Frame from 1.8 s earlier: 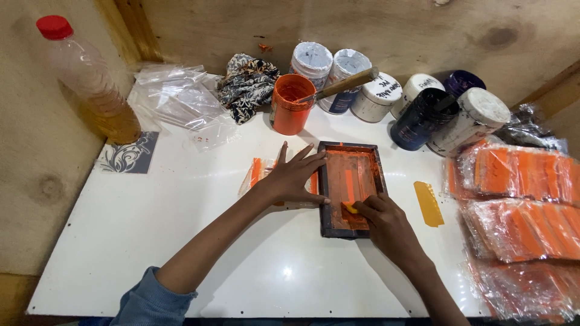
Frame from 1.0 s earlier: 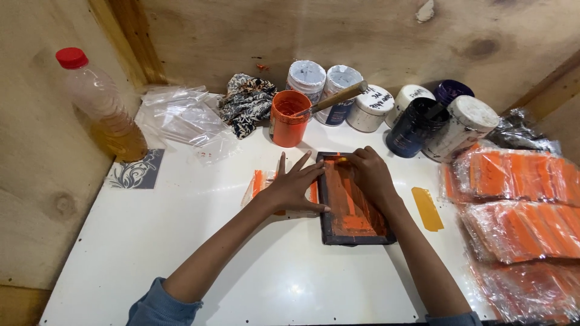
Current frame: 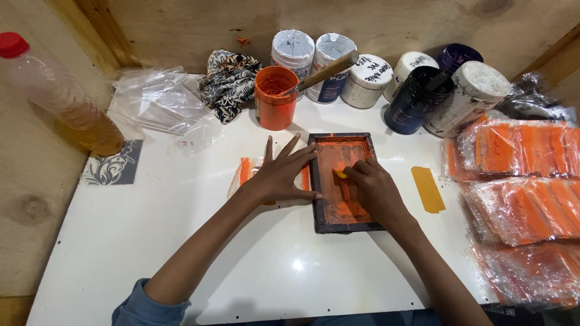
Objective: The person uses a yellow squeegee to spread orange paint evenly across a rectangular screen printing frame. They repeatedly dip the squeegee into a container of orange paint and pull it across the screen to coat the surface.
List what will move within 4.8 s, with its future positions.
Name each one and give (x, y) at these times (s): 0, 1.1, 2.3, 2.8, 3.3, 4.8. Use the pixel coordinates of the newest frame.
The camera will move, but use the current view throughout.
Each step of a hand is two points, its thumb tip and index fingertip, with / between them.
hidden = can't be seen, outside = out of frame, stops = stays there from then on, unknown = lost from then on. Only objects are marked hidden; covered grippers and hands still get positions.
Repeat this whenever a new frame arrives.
yellow squeegee: (341, 173) (362, 151) (368, 160) (370, 162) (374, 160) (374, 159)
black screen printing frame: (347, 181) (349, 182) (350, 181) (352, 182) (360, 178) (355, 180)
clear plastic sheet with orange stripes: (288, 182) (288, 182) (286, 180) (287, 181) (288, 179) (276, 178)
left hand: (322, 201)/(317, 155) (236, 151)/(238, 146) (237, 177)/(235, 179) (234, 177)/(231, 180) (230, 180)/(231, 180) (222, 170)/(219, 175)
right hand: (351, 176)/(345, 176) (376, 154)/(368, 144) (372, 167)/(380, 141) (379, 173)/(371, 147) (383, 172)/(374, 144) (383, 170)/(376, 144)

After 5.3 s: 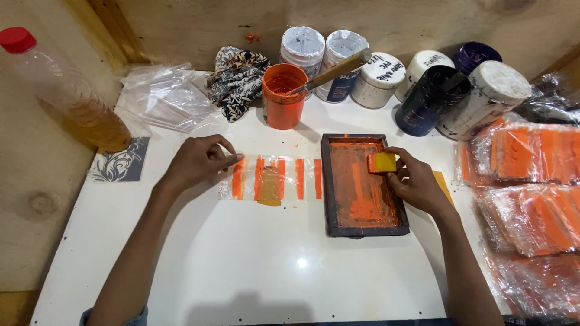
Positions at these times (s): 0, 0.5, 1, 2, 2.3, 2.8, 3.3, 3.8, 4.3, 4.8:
yellow squeegee: (382, 163) (381, 163) (380, 157) (353, 154) (352, 172) (356, 196) (366, 202) (368, 208) (358, 208) (358, 209)
left hand: (239, 160)/(232, 157) (329, 204)/(324, 149) (339, 203)/(329, 139) stops
right hand: (393, 175)/(386, 149) (383, 163)/(394, 151) (386, 157)/(390, 145) (357, 158)/(353, 155) (362, 173)/(354, 170) (373, 197)/(360, 193) (382, 203)/(370, 195) (368, 205)/(366, 200) (359, 206)/(365, 179) (362, 204)/(365, 194)

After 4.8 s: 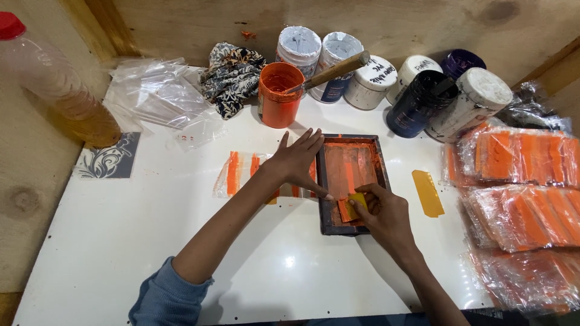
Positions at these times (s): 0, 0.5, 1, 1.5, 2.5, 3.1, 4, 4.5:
yellow squeegee: (352, 207) (365, 204) (362, 207) (357, 200) (350, 143) (377, 151) stops
right hand: (356, 203)/(358, 193) (368, 200)/(372, 189) (366, 204)/(363, 192) (358, 200)/(358, 187) (349, 144)/(352, 135) (387, 147)/(388, 144) (382, 170)/(380, 139) (384, 171)/(378, 141)

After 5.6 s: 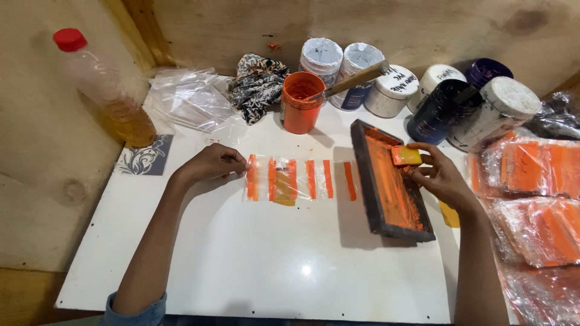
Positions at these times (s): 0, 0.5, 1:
yellow squeegee: (406, 156) (284, 167) (204, 170)
black screen printing frame: (391, 182) (252, 203) (172, 205)
clear plastic sheet with orange stripes: (302, 179) (321, 179) (321, 179)
left hand: (246, 169)/(246, 169) (206, 170)/(203, 183) (141, 176)/(141, 181)
right hand: (412, 176)/(408, 144) (288, 187)/(284, 159) (203, 188)/(209, 161)

